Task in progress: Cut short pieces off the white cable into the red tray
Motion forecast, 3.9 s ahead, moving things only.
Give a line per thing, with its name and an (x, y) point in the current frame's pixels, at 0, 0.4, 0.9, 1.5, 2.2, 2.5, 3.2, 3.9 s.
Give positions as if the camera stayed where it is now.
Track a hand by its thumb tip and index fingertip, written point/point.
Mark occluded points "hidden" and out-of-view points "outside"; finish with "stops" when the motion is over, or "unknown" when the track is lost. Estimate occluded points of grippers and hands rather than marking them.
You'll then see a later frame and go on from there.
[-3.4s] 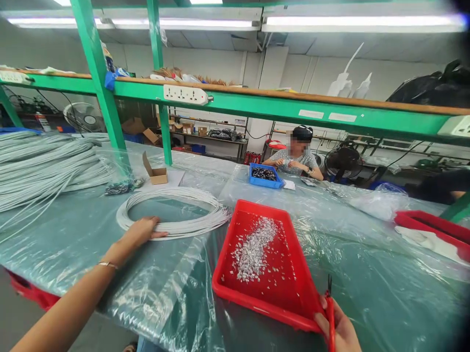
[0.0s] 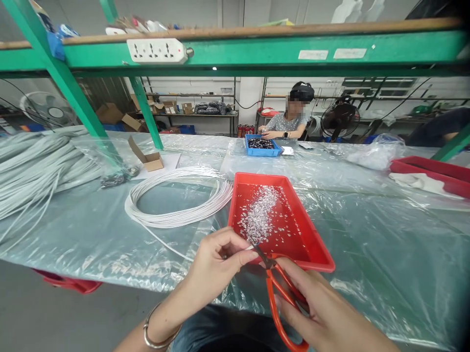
red-handled scissors: (279, 288) (289, 272) (295, 256) (287, 252) (287, 247) (287, 245) (283, 226) (280, 267)
coiled white cable: (175, 218) (169, 220) (170, 220) (168, 220) (186, 215) (192, 214) (175, 215) (171, 213)
left hand: (255, 253)/(248, 256) (245, 249)/(250, 266) (261, 254)/(256, 261) (257, 254)/(255, 258) unknown
right hand: (281, 294)/(269, 277) (286, 275)/(274, 258) (268, 248)/(264, 256) (265, 247)/(260, 252) unknown

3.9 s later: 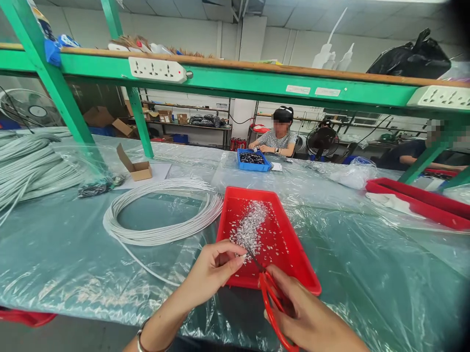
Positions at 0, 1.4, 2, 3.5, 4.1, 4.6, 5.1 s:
red-handled scissors: (269, 293) (271, 264) (278, 267) (272, 311) (264, 315) (264, 311) (265, 304)
coiled white cable: (159, 234) (164, 234) (170, 235) (157, 241) (162, 238) (162, 238) (156, 241)
left hand: (245, 257)/(246, 256) (194, 247)/(198, 244) (181, 207)/(176, 217) (241, 267)/(239, 273) (243, 274)/(239, 283) (241, 270)/(233, 276) (234, 266)/(229, 284)
right hand: (266, 308)/(263, 293) (273, 265)/(271, 248) (279, 273)/(274, 256) (269, 341)/(262, 286) (266, 346)/(260, 287) (265, 318)/(257, 286) (271, 307)/(256, 281)

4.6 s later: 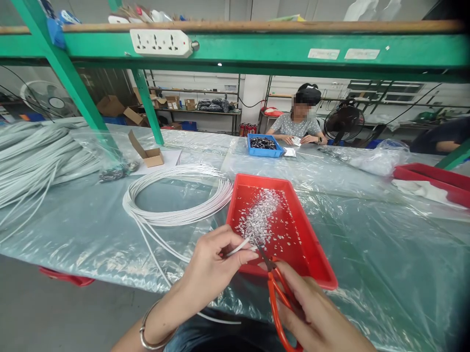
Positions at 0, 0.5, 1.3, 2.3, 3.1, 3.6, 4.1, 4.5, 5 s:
red-handled scissors: (278, 290) (279, 284) (313, 245) (335, 246) (300, 237) (282, 232) (285, 235) (274, 270) (270, 273)
left hand: (254, 251)/(246, 257) (247, 246)/(241, 264) (253, 226)/(247, 242) (246, 232)/(248, 240) unknown
right hand: (278, 297)/(270, 267) (285, 288)/(269, 262) (265, 272)/(267, 237) (307, 245)/(303, 241) unknown

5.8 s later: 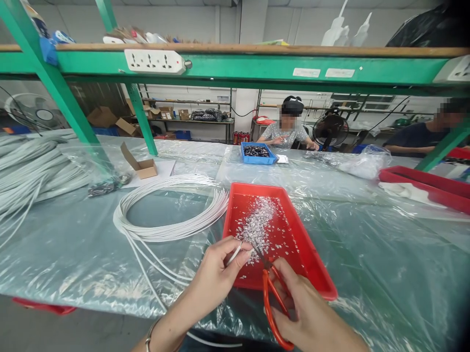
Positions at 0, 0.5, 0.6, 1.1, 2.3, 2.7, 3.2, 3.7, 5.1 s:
red-handled scissors: (271, 288) (281, 282) (279, 289) (280, 296) (286, 267) (309, 264) (280, 316) (272, 323) (287, 295)
left hand: (248, 253)/(252, 254) (251, 252)/(258, 250) (251, 253)/(258, 252) (253, 255)/(259, 255) (256, 244)/(259, 246) outside (236, 275)/(243, 264) (248, 280)/(242, 287) (240, 272)/(244, 276)
right hand: (272, 307)/(267, 270) (275, 284)/(271, 255) (279, 302)/(271, 259) (278, 306)/(267, 279) (277, 272)/(269, 266) (311, 257)/(291, 262) (277, 329)/(272, 283) (273, 340)/(268, 319) (275, 303)/(273, 272)

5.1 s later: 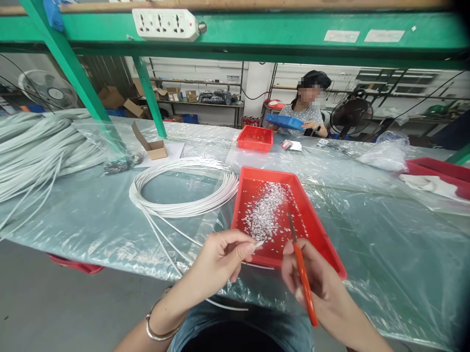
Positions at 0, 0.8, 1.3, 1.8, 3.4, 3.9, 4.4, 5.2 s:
red-handled scissors: (301, 269) (294, 238) (298, 237) hidden (300, 225) (293, 230) (306, 244) (280, 273)
coiled white cable: (181, 208) (180, 207) (183, 208) (178, 206) (240, 188) (238, 193) (215, 197) (178, 202)
left hand: (255, 246)/(257, 251) (260, 245)/(264, 250) (264, 249)/(270, 243) (264, 233)/(269, 237) unknown
right hand: (290, 274)/(285, 249) (273, 240)/(286, 231) (269, 243)/(286, 230) unknown

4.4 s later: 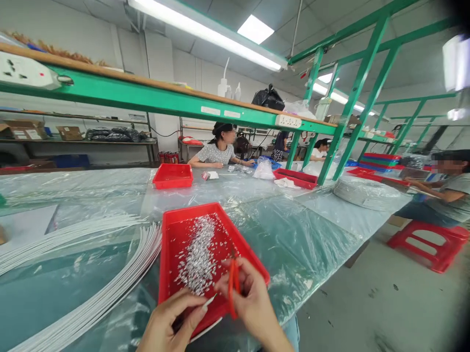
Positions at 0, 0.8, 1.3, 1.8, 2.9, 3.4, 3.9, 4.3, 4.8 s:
red-handled scissors: (234, 280) (222, 331) (221, 324) (239, 272) (217, 310) (217, 311) (229, 292) (224, 309) (237, 311)
coiled white cable: (116, 287) (24, 347) (37, 336) (65, 320) (58, 318) (58, 317) (57, 317) (58, 318) (63, 317)
right hand: (216, 291)/(225, 268) (227, 324)/(226, 301) (225, 344)/(218, 315) (226, 303)/(222, 279) (225, 301)/(223, 282) (219, 330)/(211, 304) (220, 293)/(222, 273) (229, 322)/(218, 313) (237, 328)/(222, 298)

